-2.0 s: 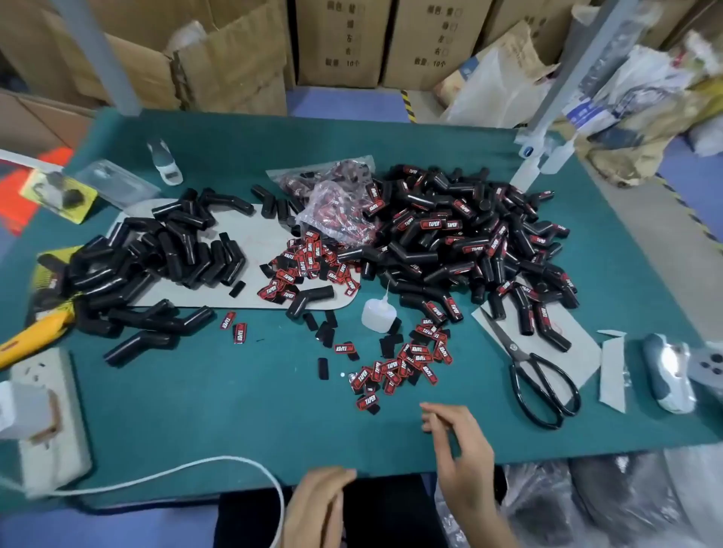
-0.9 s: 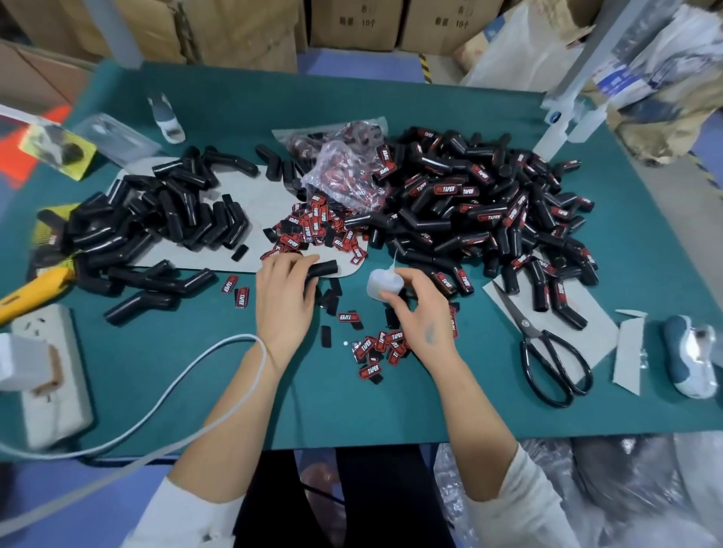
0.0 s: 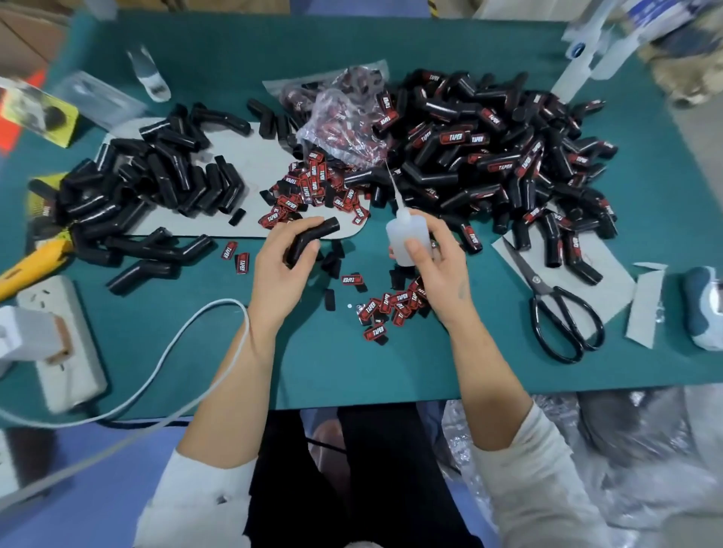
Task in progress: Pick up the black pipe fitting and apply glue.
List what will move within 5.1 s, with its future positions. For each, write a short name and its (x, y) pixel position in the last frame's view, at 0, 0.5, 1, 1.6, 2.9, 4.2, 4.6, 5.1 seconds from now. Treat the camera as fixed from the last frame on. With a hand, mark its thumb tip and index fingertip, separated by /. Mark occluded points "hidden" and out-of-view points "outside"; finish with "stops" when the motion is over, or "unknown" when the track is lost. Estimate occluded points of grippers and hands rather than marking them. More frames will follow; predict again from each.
black angled pipe fitting: (308, 236) (314, 224) (317, 206) (318, 209) (324, 208) stops
white glue bottle: (407, 236) (414, 235) (414, 197) (414, 206) (419, 214) stops
left hand: (313, 243)/(322, 218) (309, 238)/(316, 212) (315, 215)/(323, 195) (324, 208)/(329, 192) (323, 230)/(324, 197) (328, 232)/(330, 195) stops
right hand: (408, 237)/(407, 213) (408, 237)/(419, 219) (410, 196)/(420, 186) (410, 210)/(414, 200) (415, 202)/(420, 207) (414, 208)/(422, 204) stops

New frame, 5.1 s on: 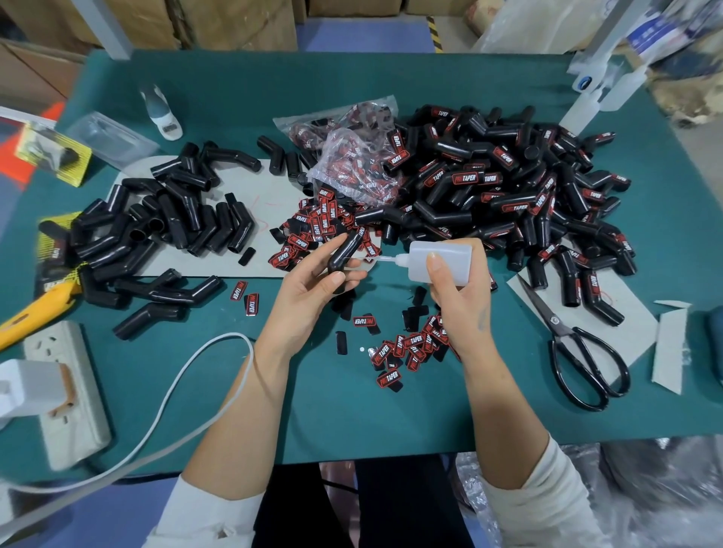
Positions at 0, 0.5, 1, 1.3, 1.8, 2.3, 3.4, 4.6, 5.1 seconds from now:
right hand: (430, 254)/(437, 250) (430, 254)/(439, 250) (431, 254)/(438, 249) (432, 254)/(439, 249) (432, 253)/(439, 250) (430, 253)/(438, 251) (436, 253)/(444, 251) (444, 248)/(452, 247) (444, 249)/(452, 247)

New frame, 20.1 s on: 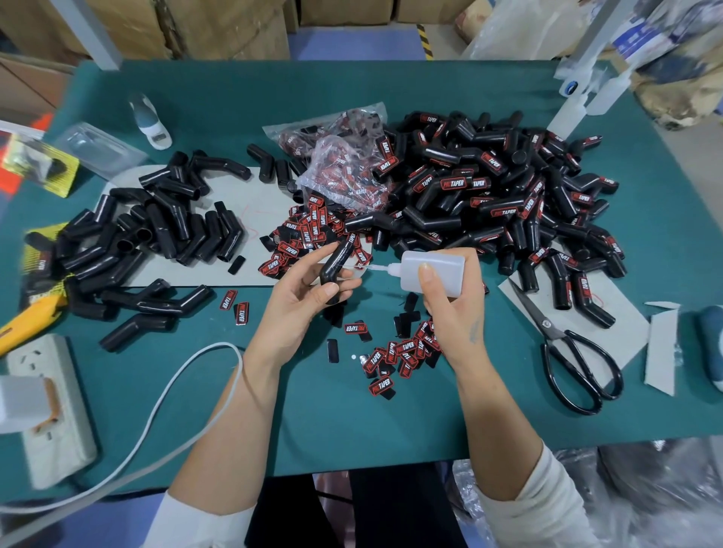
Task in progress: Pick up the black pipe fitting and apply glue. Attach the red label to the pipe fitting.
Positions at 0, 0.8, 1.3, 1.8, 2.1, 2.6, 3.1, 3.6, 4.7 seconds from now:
black angled pipe fitting: (334, 264) (322, 255) (313, 253) (323, 259) (320, 262) (312, 261) (309, 261) (315, 263) (327, 275)
white glue bottle: (432, 273) (458, 256) (393, 258) stops
small red label: (355, 329) (355, 329) (355, 329) (353, 327) (352, 328) (351, 328) (351, 328) (351, 328) (349, 291)
left hand: (334, 284)/(336, 244) (319, 271)/(324, 240) (305, 265)/(312, 249) (315, 270)/(319, 247) (315, 268)/(313, 253) (311, 263)/(311, 249) (310, 264)/(302, 242) (314, 266)/(297, 234) (329, 275)/(312, 233)
right hand: (424, 265)/(432, 260) (451, 250)/(457, 248) (386, 265)/(398, 253) (353, 327)/(349, 320) (350, 323)/(354, 325) (356, 322)/(353, 320) (374, 326)/(356, 320) (360, 326)/(357, 325) (350, 292)/(356, 287)

